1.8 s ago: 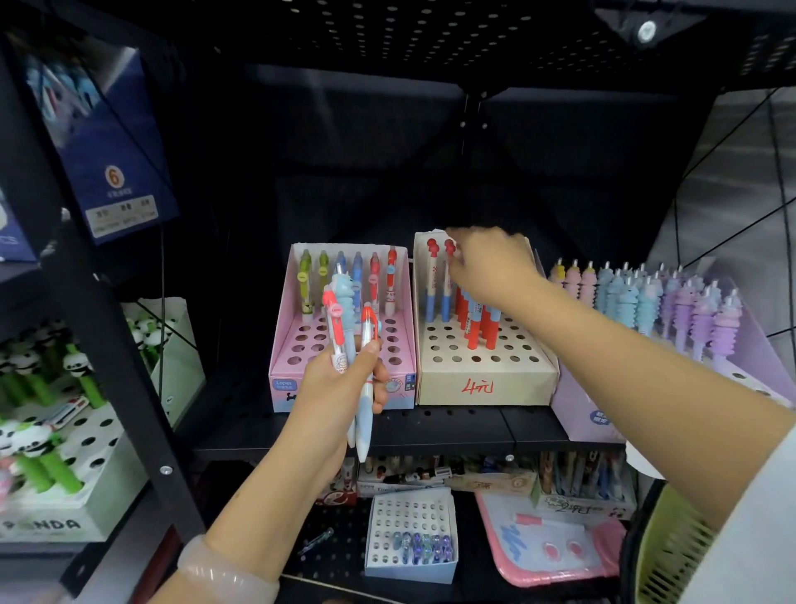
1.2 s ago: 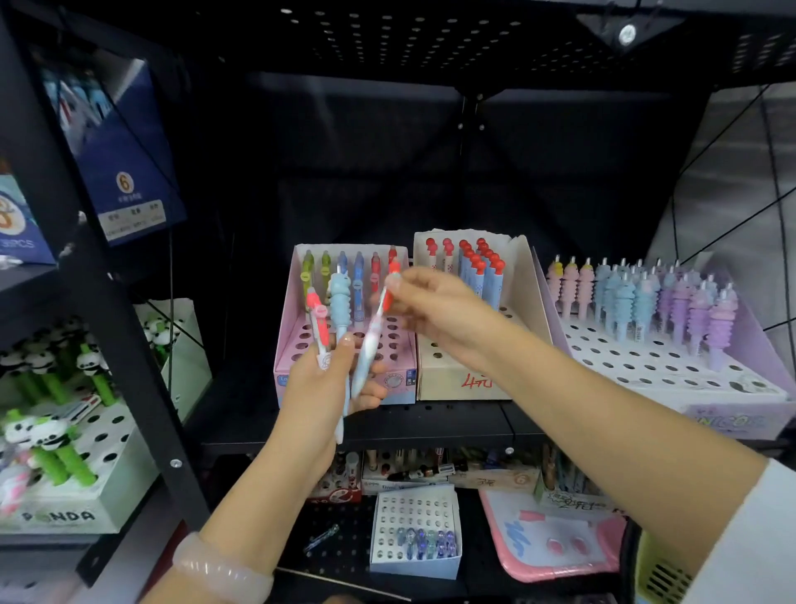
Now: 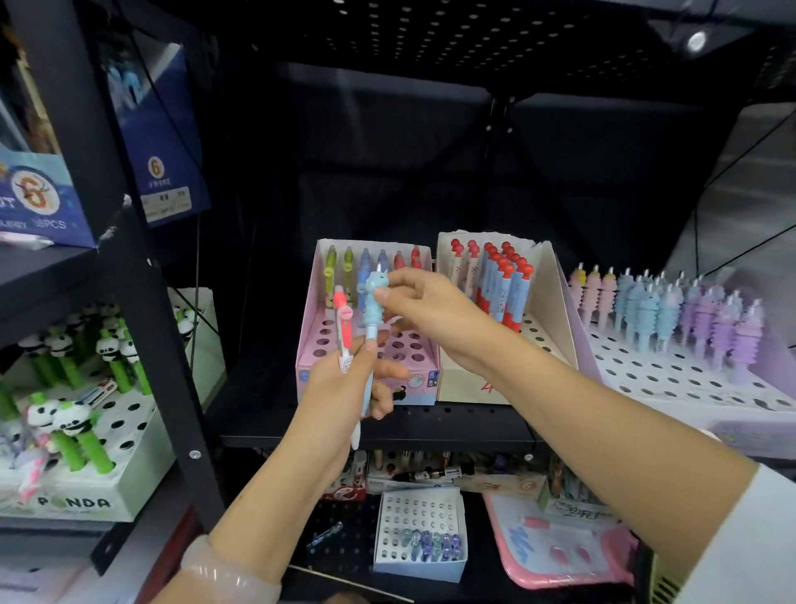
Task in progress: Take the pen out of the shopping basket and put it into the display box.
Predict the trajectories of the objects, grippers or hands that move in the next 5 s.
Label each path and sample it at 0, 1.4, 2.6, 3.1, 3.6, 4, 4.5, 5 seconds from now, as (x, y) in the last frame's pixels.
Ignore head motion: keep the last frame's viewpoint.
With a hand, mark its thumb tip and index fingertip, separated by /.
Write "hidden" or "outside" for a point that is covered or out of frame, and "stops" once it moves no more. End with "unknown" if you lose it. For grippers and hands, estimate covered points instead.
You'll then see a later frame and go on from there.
blue unicorn pen: (372, 321) (716, 296) (682, 313) hidden hidden hidden hidden hidden
pink-capped white and pale blue pen: (345, 342) (608, 353) (616, 359) (617, 359) (570, 359) (477, 274) (401, 295) (407, 297)
left hand: (371, 335)/(389, 331) (585, 353)/(611, 350) (591, 364)/(618, 360) (596, 359)/(618, 355) (546, 353)/(574, 362) (392, 321)/(407, 307) (332, 338)/(346, 317) (463, 412)/(481, 393)
right hand: (373, 289)/(366, 289) (728, 274)/(744, 265) (687, 305)/(689, 284) (694, 284)/(686, 252) (577, 308)/(556, 311) (488, 225)/(491, 225) (400, 270)/(410, 268) (456, 321)/(444, 315)

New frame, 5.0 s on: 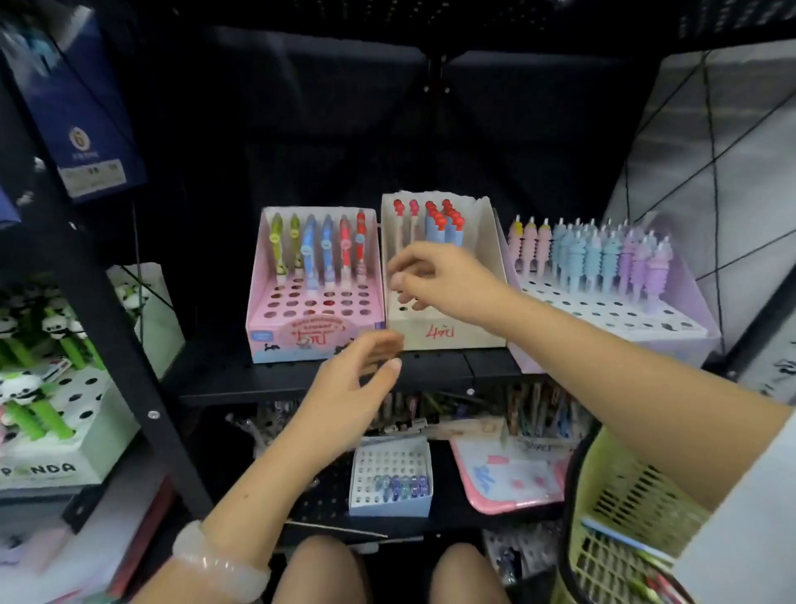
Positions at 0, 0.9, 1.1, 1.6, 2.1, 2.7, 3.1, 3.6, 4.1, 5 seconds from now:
blue unicorn pen: hidden hidden hidden hidden hidden (684, 471) (595, 402) (488, 309) (607, 229) hidden
pink unicorn pen: hidden hidden hidden hidden hidden (705, 551) (592, 475) (451, 395) (467, 333) (506, 326)
blue unicorn pen: hidden hidden hidden hidden hidden (672, 530) (573, 460) (426, 392) (453, 328) (490, 317)
blue unicorn pen: hidden hidden hidden hidden outside (659, 471) (552, 440) (408, 369) (437, 304) (474, 297)
left hand: (401, 355)/(413, 334) (682, 576)/(680, 565) (674, 579)/(673, 572) (676, 587)/(678, 580) (678, 584)/(682, 581) (714, 538)/(719, 523) (599, 485)/(603, 498) (452, 397)/(458, 392) (473, 325)/(481, 326) (506, 319)/(513, 309)
right hand: (392, 274)/(383, 270) outside outside outside outside (644, 435)/(652, 430) (591, 365)/(567, 380) (497, 284)/(491, 294) (622, 197)/(618, 205) (568, 252)/(568, 255)

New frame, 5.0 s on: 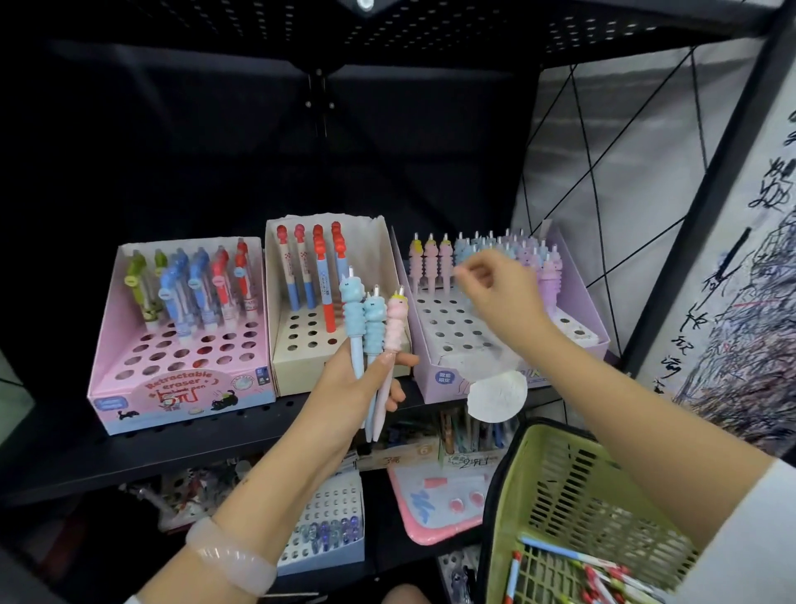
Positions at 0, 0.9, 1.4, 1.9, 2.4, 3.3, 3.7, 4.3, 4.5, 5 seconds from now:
pink unicorn pen: (391, 355) (449, 245) (426, 258) stops
blue unicorn pen: (374, 346) (400, 314) (389, 309) (396, 301) (519, 258) (500, 281) hidden hidden hidden hidden
blue unicorn pen: (354, 326) (381, 308) (370, 309) (373, 307) (415, 310) (430, 310) (465, 293) (527, 262) (529, 261) (524, 268)
left hand: (390, 347)/(399, 335) (399, 328)/(416, 327) (387, 329)/(396, 314) (391, 321)/(406, 313) (425, 324)/(429, 339) (420, 324)/(429, 319) (455, 313)/(461, 302) (447, 334)/(451, 309) (445, 339)/(449, 309) (443, 344)/(452, 317)
right hand: (454, 267)/(456, 270) (452, 220)/(462, 223) (425, 241)/(431, 248) (398, 261)/(389, 282) (526, 224)/(534, 233) (501, 283)/(511, 286) (464, 261)/(459, 273) (525, 230)/(538, 227) (529, 226)/(543, 223) (520, 240)/(533, 220)

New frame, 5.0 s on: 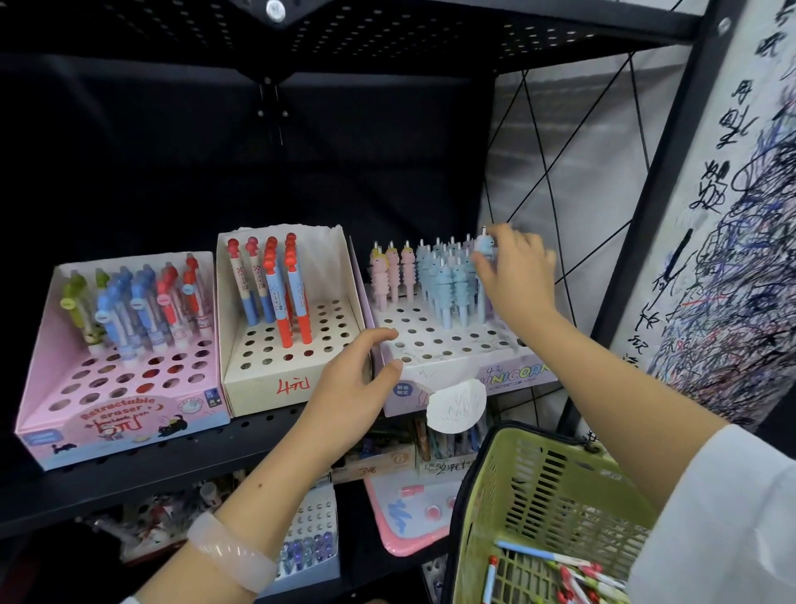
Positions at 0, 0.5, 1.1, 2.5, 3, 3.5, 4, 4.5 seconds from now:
green and white pen: hidden hidden hidden (576, 492) (561, 455) (488, 382) (365, 367) (256, 301)
pink-capped white and pale blue pen: hidden hidden hidden (564, 459) (550, 423) (463, 359) (350, 332) (188, 347)
purple unicorn pen: hidden hidden outside (574, 515) (559, 493) (468, 458) (315, 420) (120, 409)
pink unicorn pen: hidden hidden hidden outside (537, 581) (457, 494) (341, 490) (186, 495)
blue and red pen: hidden hidden hidden (553, 504) (531, 473) (440, 417) (324, 395) (159, 399)
left hand: (398, 356)/(406, 328) (401, 354)/(415, 334) (529, 504)/(544, 490) (605, 578)/(561, 512) (578, 549)/(565, 495) (479, 452)/(475, 466) (358, 421)/(366, 445) (197, 414)/(220, 432)
right hand: (477, 246)/(489, 226) (480, 279)/(485, 250) (560, 471)/(547, 468) (545, 494)/(551, 495) (522, 453)/(526, 447) (498, 361)/(442, 371) (380, 319)/(356, 324) (272, 253)/(261, 253)

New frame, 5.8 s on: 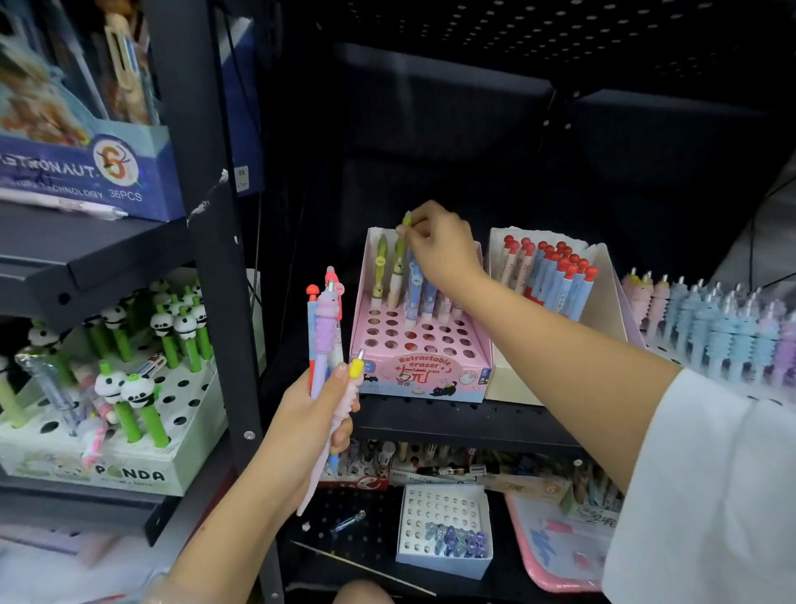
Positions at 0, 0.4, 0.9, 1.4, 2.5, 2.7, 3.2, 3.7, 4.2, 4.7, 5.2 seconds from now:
pink-capped white and pale blue pen: (335, 305) (345, 309) (403, 324) (474, 284) (459, 294) (459, 294) hidden hidden hidden hidden hidden
purple unicorn pen: (323, 339) (334, 340) (377, 342) (386, 339) (598, 291) (721, 309) outside outside outside stops
pink unicorn pen: (333, 426) (343, 433) (390, 436) (401, 432) (502, 431) (595, 430) (703, 432) (709, 436) (703, 435) (724, 297) (681, 296)
cream and blue pen with red cap: (333, 461) (341, 464) (395, 474) (411, 464) (518, 448) (611, 436) (719, 362) (729, 374) (719, 371) (660, 373) (623, 364)
blue and red pen: (312, 349) (322, 350) (366, 350) (374, 347) (486, 343) (584, 345) (688, 348) (692, 353) (678, 344) (626, 350) (596, 349)
left hand: (345, 361)/(357, 379) (354, 364)/(368, 378) (403, 366)/(412, 377) (408, 364)/(419, 379) (526, 365)/(519, 380) (617, 374)/(615, 381) (712, 371)/(726, 384) (719, 376)/(735, 386) (708, 369)/(724, 377) (643, 371)/(658, 377) (609, 370)/(629, 371)
right hand: (398, 223)/(404, 225) (394, 257)/(402, 233) (401, 276)/(392, 272) (477, 244)/(480, 242) (615, 239)/(604, 236) (742, 266)/(741, 270) outside outside (720, 363)/(715, 372) (753, 252)/(765, 249) (702, 254)/(713, 246)

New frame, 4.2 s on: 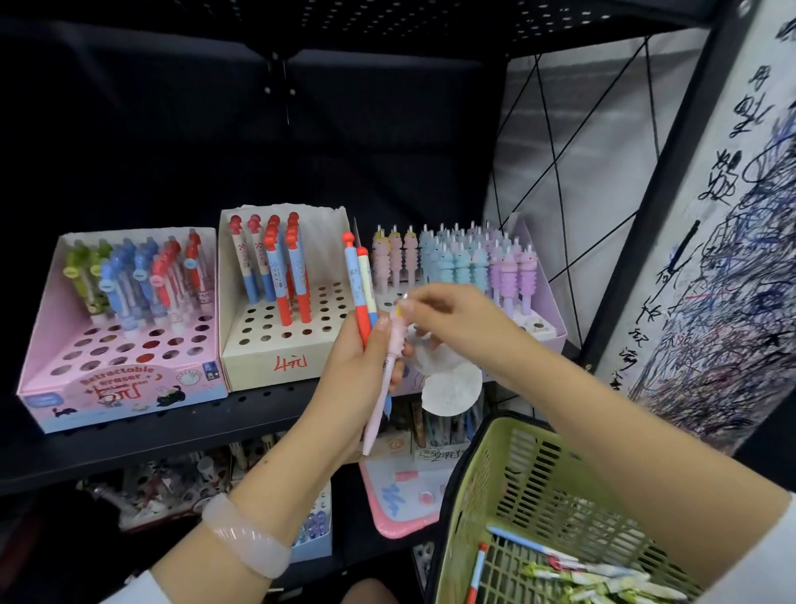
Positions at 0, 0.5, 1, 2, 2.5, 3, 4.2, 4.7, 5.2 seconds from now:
pink unicorn pen: (388, 371) (413, 237) (400, 243) hidden hidden (394, 261) stops
cream and blue pen with red cap: (372, 311) (337, 326) (315, 325) (294, 320) (266, 234) (224, 250) (231, 267) stops
blue and red pen: (357, 293) (324, 309) (305, 315) (282, 310) (195, 320) (131, 324) (171, 310) (292, 274) (294, 276)
left hand: (385, 309)/(400, 313) (343, 325)/(355, 328) (320, 332)/(336, 328) (299, 325)/(319, 322) (213, 333)/(233, 332) (152, 337)/(175, 332) (178, 331)/(210, 334) (210, 348)/(217, 324) (252, 377)/(268, 362)
right hand: (395, 302)/(392, 310) (428, 192)/(438, 187) (409, 201)/(421, 191) (334, 247)/(327, 264) (275, 211)/(276, 216) (225, 234)/(236, 229) (151, 298)/(164, 325) (280, 258)/(289, 264) (295, 306)/(296, 302)

